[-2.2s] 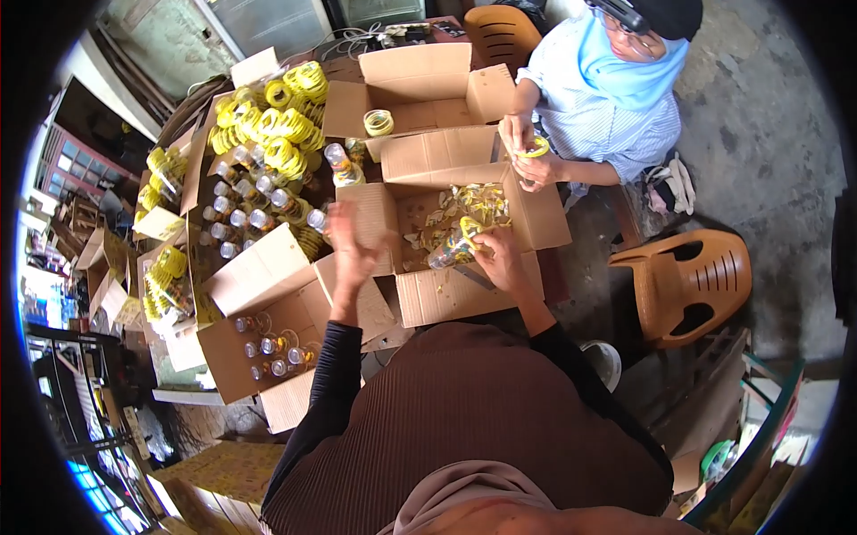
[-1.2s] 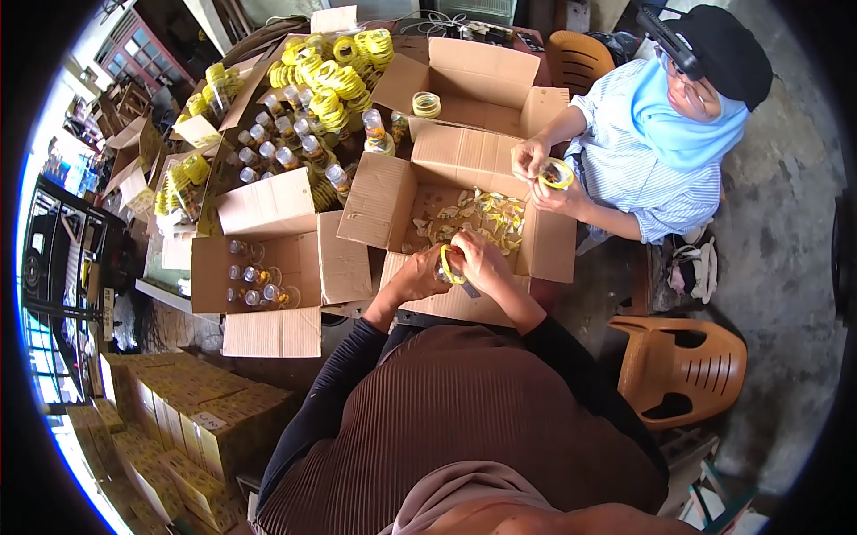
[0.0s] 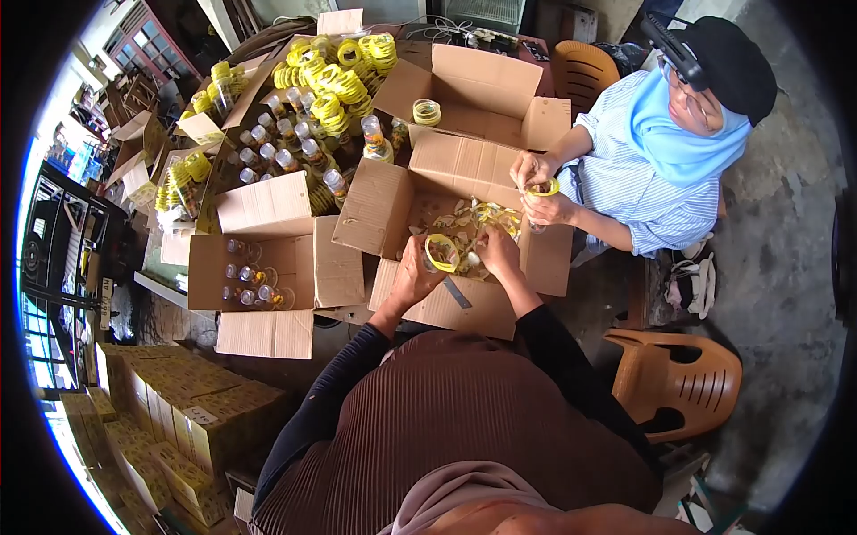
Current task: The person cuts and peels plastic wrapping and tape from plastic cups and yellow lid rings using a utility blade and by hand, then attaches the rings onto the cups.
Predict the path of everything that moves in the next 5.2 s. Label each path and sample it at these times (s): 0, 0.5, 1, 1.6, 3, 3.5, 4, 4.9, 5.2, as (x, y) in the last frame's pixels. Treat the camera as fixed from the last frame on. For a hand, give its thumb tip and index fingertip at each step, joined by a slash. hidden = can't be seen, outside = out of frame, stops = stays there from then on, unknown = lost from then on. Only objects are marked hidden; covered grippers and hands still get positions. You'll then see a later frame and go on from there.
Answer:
clear plastic cup with yellow rim: (439, 254) (440, 262) (448, 259) (450, 264) (427, 261) (438, 245) (424, 242) (432, 250) (429, 253)
left hand: (445, 264)/(429, 233) (445, 280)/(442, 253) (450, 270)/(440, 245) (449, 289)/(444, 244) (429, 287)/(429, 262) (445, 255)/(432, 235) (438, 256)/(415, 227) (441, 258)/(424, 239) (441, 257)/(422, 237)
right hand: (476, 235)/(481, 236) (442, 249)/(446, 238) (448, 231)/(455, 233) (441, 224)/(445, 228) (428, 249)/(436, 241) (446, 208)/(443, 217) (455, 218)/(455, 214) (429, 236)/(439, 231) (444, 205)/(451, 216)

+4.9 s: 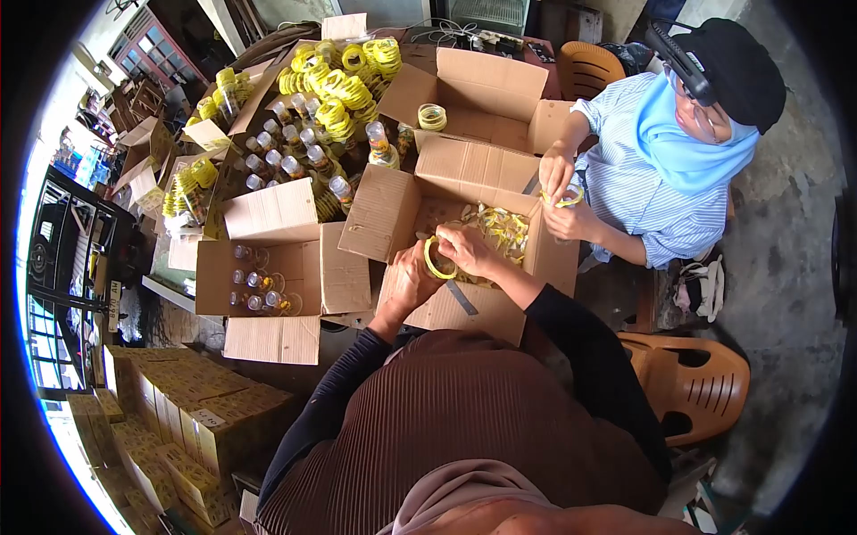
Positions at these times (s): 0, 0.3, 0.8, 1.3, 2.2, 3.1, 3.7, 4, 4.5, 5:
clear plastic cup with yellow rim: (438, 258) (435, 261) (439, 261) (442, 261) (438, 260) (441, 260) (444, 260) (402, 243) (433, 258) (424, 267)
left hand: (447, 266)/(430, 247) (447, 265)/(428, 245) (450, 274)/(432, 239) (450, 271)/(434, 247) (437, 274)/(428, 247) (432, 250)/(429, 245) (431, 255)/(430, 244) (388, 233)/(394, 225) (425, 251)/(427, 235) (435, 280)/(431, 249)
right hand: (434, 244)/(444, 239) (450, 213)/(457, 224) (442, 252)/(446, 237) (441, 249)/(453, 242) (444, 250)/(452, 245) (437, 242)/(451, 238) (462, 223)/(462, 236) (499, 236)/(500, 241) (452, 241)/(450, 243) (458, 287)/(470, 273)

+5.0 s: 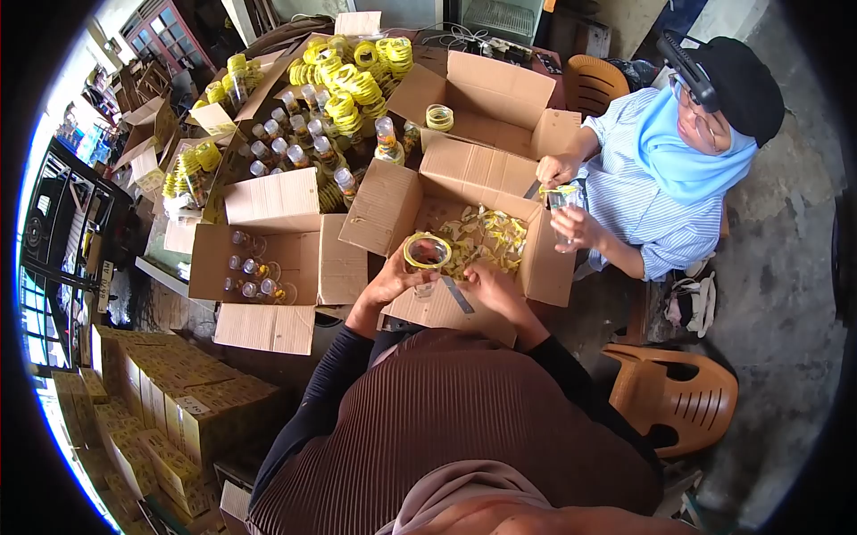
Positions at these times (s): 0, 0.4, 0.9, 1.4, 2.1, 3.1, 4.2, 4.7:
flat metal utility blade: (457, 294) (465, 275) (475, 261) (465, 260) (462, 257) (453, 262) (458, 258) (463, 285)
left hand: (436, 274)/(434, 244) (423, 279)/(428, 249) (437, 266)/(422, 243) (441, 268)/(437, 246) (431, 262)/(437, 250) (410, 258)/(429, 254) (400, 249)/(423, 252) (415, 261)/(417, 251)
right hand: (456, 284)/(468, 272) (461, 280)/(470, 273) (476, 257)/(478, 252) (469, 270)/(472, 266) (469, 266)/(472, 262) (464, 270)/(461, 260) (468, 271)/(470, 263) (460, 270)/(460, 261)

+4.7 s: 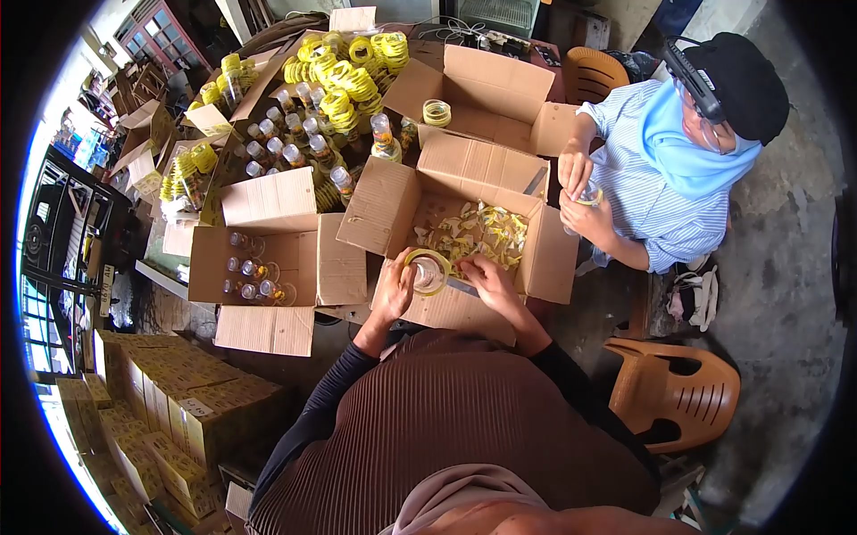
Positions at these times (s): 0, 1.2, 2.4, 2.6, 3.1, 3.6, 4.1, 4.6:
flat metal utility blade: (462, 285) (456, 289) (456, 289) (456, 289) (456, 289) (456, 289) (457, 275) (448, 247)
left hand: (413, 262)/(415, 251) (418, 262)/(432, 259) (406, 259)/(417, 255) (403, 265)/(408, 250) (425, 262)/(429, 249) (441, 281)/(435, 246) (418, 268)/(418, 246) (428, 258)/(408, 236)
right hand: (459, 269)/(459, 260) (450, 264)/(449, 264) (450, 270)/(451, 263) (481, 245)/(479, 241) (447, 259)/(446, 253) (452, 253)/(452, 251) (459, 279)/(466, 273) (458, 254)/(461, 246)

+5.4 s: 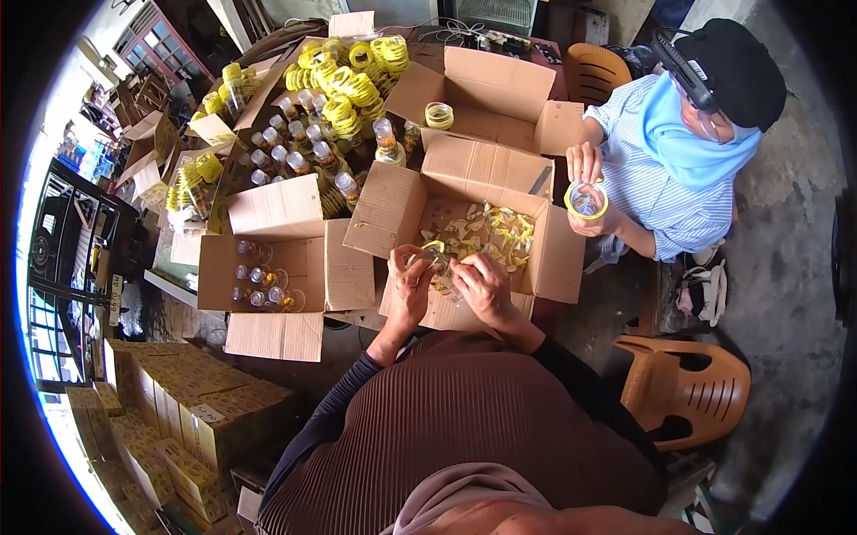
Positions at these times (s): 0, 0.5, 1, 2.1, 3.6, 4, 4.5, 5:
clear plastic cup with yellow rim: (437, 270) (441, 270) (438, 263) (439, 277) (451, 284) (437, 289) (429, 302) (423, 309)
flat metal utility blade: (445, 259) (446, 263) (452, 269) (444, 265) hidden (471, 289) stops
left hand: (433, 265)/(432, 255) (437, 270)/(434, 264) (439, 268)/(436, 264) (428, 266)/(427, 267) (419, 255)/(430, 266) (420, 256)/(432, 258) (432, 258)/(442, 268) (433, 265)/(442, 278)

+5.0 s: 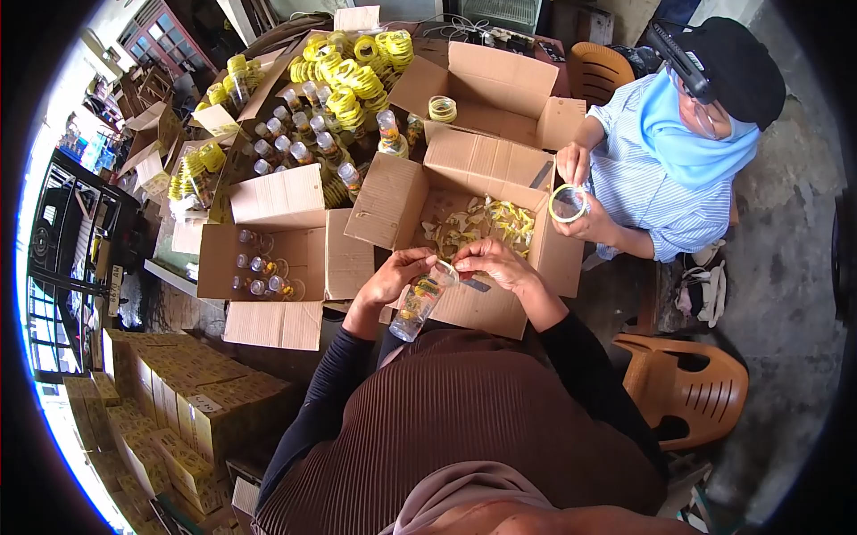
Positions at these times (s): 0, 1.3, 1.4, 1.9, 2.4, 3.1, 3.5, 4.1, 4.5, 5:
clear plastic cup with yellow rim: (422, 297) (394, 291) (395, 286) (400, 248) (406, 225) (409, 235) (409, 233) (410, 251) (404, 259) (408, 264)
left hand: (433, 253)/(442, 266) (404, 248)/(412, 260) (402, 248)/(412, 257) (390, 254)/(400, 245) (393, 248)/(407, 235) (415, 251)/(414, 212) (423, 247)/(427, 206) (423, 230)/(426, 221) (423, 234)/(428, 230) (427, 233)/(430, 235)
right hand: (458, 260)/(454, 263) (429, 256)/(427, 255) (427, 252)/(425, 249) (448, 236)/(450, 233) (427, 228)/(428, 225) (435, 224)/(435, 223) (440, 234)/(437, 222) (441, 235)/(442, 230) (442, 241)/(442, 237) (446, 241)/(444, 241)

